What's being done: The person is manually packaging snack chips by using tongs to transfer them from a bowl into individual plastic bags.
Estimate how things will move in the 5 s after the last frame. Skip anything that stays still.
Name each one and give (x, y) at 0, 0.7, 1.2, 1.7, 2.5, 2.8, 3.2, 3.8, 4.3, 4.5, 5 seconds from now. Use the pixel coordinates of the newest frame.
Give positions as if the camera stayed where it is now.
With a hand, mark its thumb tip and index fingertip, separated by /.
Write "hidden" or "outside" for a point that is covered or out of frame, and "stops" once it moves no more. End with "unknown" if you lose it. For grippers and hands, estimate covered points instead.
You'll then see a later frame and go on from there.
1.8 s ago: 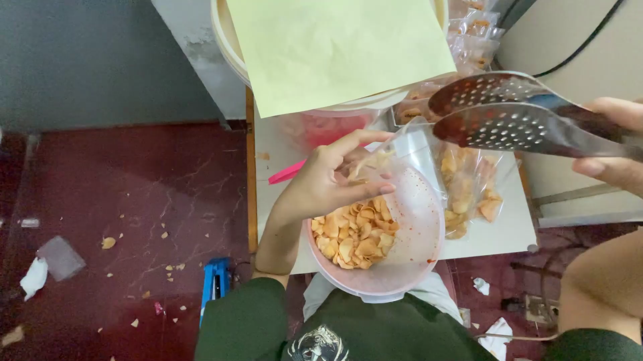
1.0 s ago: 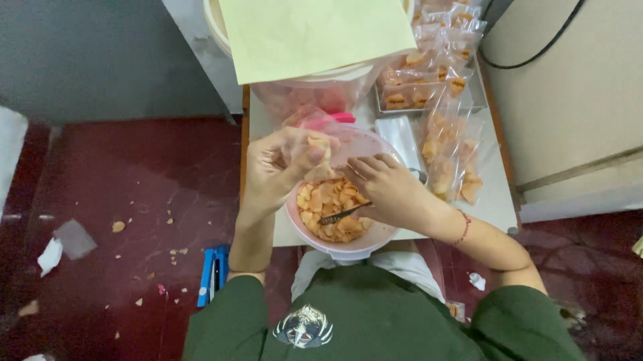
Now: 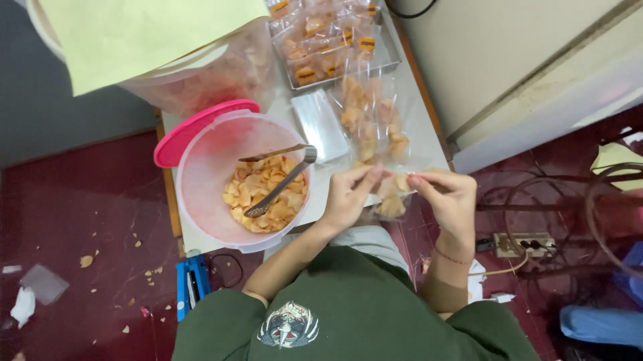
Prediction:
small clear bag of chips: (392, 193) (401, 127) (395, 134) (392, 129) (391, 139) stops
small clear bag of chips: (395, 135) (395, 135) (395, 135) (395, 135) (395, 135) (378, 87) stops
left hand: (380, 166)/(390, 172) (381, 166)/(383, 145) (371, 169)/(382, 145) (381, 172)/(375, 142) (385, 173)/(380, 142) (385, 173)/(379, 141) (385, 173)/(379, 141) (384, 172)/(379, 141) (384, 173)/(378, 142) (384, 174)/(379, 142) (409, 163)/(399, 131)
right hand: (409, 177)/(410, 176) (416, 104)/(411, 107) (409, 118)/(407, 116) (392, 121)/(415, 104) (415, 75)/(412, 63) (382, 68)/(383, 71) (377, 72)/(383, 68) (384, 65)/(386, 66) (383, 75)/(387, 72) (391, 74)/(394, 69) (393, 66)/(393, 65)

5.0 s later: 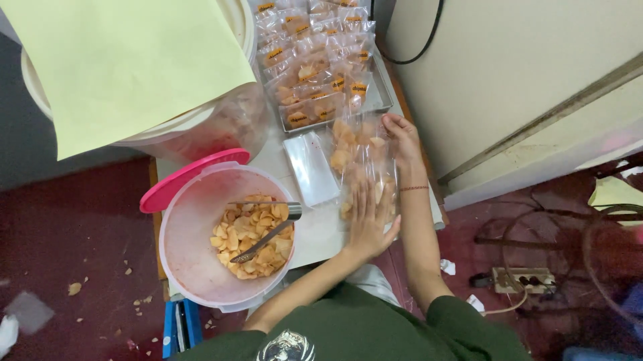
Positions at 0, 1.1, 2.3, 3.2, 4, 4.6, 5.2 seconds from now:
left hand: (400, 217)/(389, 186) (399, 172)/(386, 149) (385, 185)/(391, 178) (377, 231)/(367, 203) (367, 293)/(364, 291) (330, 244)/(320, 223) (330, 243)/(311, 220)
right hand: (385, 117)/(386, 115) (380, 111)/(380, 109) (384, 187)/(397, 164) (386, 187)/(389, 167) (354, 202)/(356, 205) (282, 144)/(281, 144) (329, 223)/(320, 216)

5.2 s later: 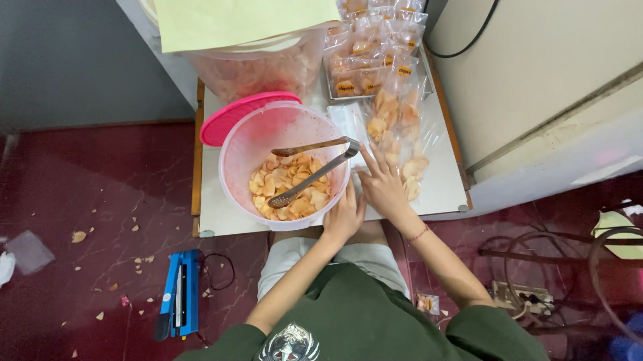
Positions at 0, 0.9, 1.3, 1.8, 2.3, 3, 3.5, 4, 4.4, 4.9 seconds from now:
perforated metal tongs: (316, 167) (316, 167) (316, 167) (316, 167) (316, 167) (316, 167) (316, 167) (324, 171) (329, 145) (333, 150)
small clear plastic bag: (349, 135) (357, 162) (363, 195) (383, 267) (335, 196) (277, 126) (267, 110) (237, 94) (233, 86) (219, 79)
left hand: (363, 197)/(350, 170) (362, 199)/(347, 169) (360, 205)/(358, 182) (374, 259)/(369, 261) (282, 222)/(233, 194) (273, 130)/(276, 126) (241, 107)/(246, 107) (230, 91)/(236, 95) (220, 83)/(234, 95) (206, 73)/(224, 84)
right hand: (365, 178)/(357, 171) (360, 190)/(360, 192) (370, 218)/(371, 219) (399, 273)/(400, 223) (385, 190)/(394, 181) (288, 131)/(278, 110) (302, 116)/(302, 112) (317, 183)/(323, 170) (326, 139)/(316, 139) (331, 146)/(319, 151)

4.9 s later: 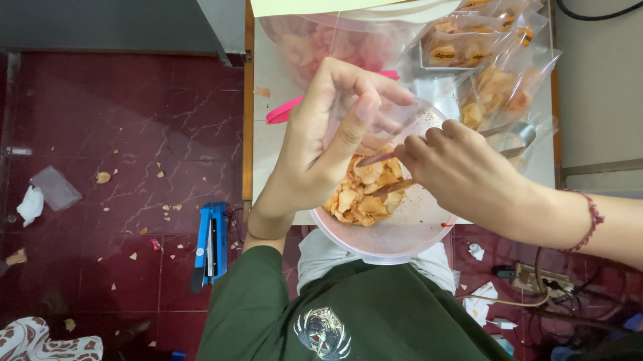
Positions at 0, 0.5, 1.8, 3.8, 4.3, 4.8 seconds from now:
perforated metal tongs: (442, 160) (439, 144) (431, 152) (631, 132) (623, 141) (619, 152)
small clear plastic bag: (377, 105) (384, 105) (382, 103) (413, 130) (420, 153) (423, 174)
large pale chip: hidden hidden hidden (525, 92) (473, 111) (456, 138)
left hand: (367, 100)/(374, 106) (374, 103)/(380, 108) (371, 105)/(374, 109) (428, 136)/(413, 123) (423, 167)/(415, 137) (415, 186)/(423, 165)
right hand: (440, 156)/(421, 159) (431, 145)/(432, 154) (414, 174)/(397, 149) outside/(642, 143) (640, 182)/(608, 155) outside/(623, 162)

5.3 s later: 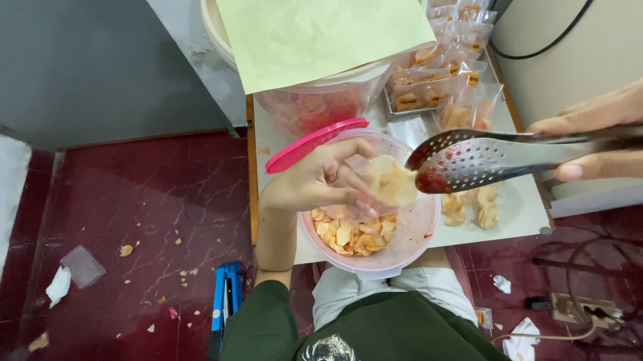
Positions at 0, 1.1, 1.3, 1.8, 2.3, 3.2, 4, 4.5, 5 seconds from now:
perforated metal tongs: (527, 155) (520, 132) (528, 120) (544, 106) (496, 205) (474, 221) (463, 212) (459, 201) (459, 196)
small clear plastic bag: (374, 189) (369, 173) (371, 170) (354, 155) (345, 155) (346, 159) (338, 146) (345, 158) (354, 157)
large pale chip: (392, 182) (382, 161) (385, 159) (362, 142) (352, 147) (359, 162) (352, 142) (347, 172) (345, 171)
left hand: (365, 203)/(381, 170) (370, 182)/(382, 150) (371, 180)/(382, 149) (360, 156)/(358, 142) (341, 132)/(356, 132) (345, 157)/(350, 153) (345, 143)/(342, 134) (342, 142)/(347, 140) (371, 177)/(349, 130)
right hand: (561, 173)/(525, 135) (549, 157)/(516, 105) (554, 157)/(515, 102) (580, 155)/(561, 88) (500, 237)/(492, 173) (470, 248)/(462, 189) (465, 244)/(459, 186) (457, 224)/(448, 176) (444, 212)/(440, 184)

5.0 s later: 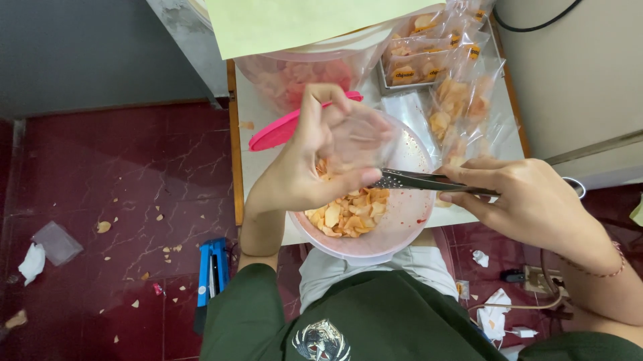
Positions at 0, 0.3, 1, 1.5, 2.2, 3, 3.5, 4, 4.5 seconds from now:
perforated metal tongs: (462, 186) (455, 186) (399, 183) (377, 170) (382, 172) (470, 183) (545, 156) (590, 70) (559, 71)
small clear plastic bag: (357, 145) (329, 147) (275, 103) (270, 98) (302, 90) (299, 103) (307, 109) (345, 109) (358, 103)
large pale chip: (346, 161) (344, 160) (316, 141) (293, 130) (306, 104) (304, 116) (325, 143) (336, 141) (340, 142)
round yellow chip: hidden hidden hidden hidden hidden (350, 185) (419, 129) (457, 14) (407, 41)
left hand: (376, 170)/(353, 113) (356, 144)/(350, 135) (266, 98)/(291, 92) (248, 73)/(277, 86) (307, 94)/(264, 24) (305, 94)/(313, 61) (344, 124)/(334, 129) (371, 144)/(363, 87) (377, 148)/(371, 89)
right hand: (445, 202)/(442, 171) (447, 204)/(443, 170) (399, 182)/(379, 177) (386, 172)/(379, 175) (381, 181)/(383, 179) (470, 201)/(458, 165) (566, 189)/(569, 150) (589, 126)/(610, 93) (576, 116)/(594, 78)

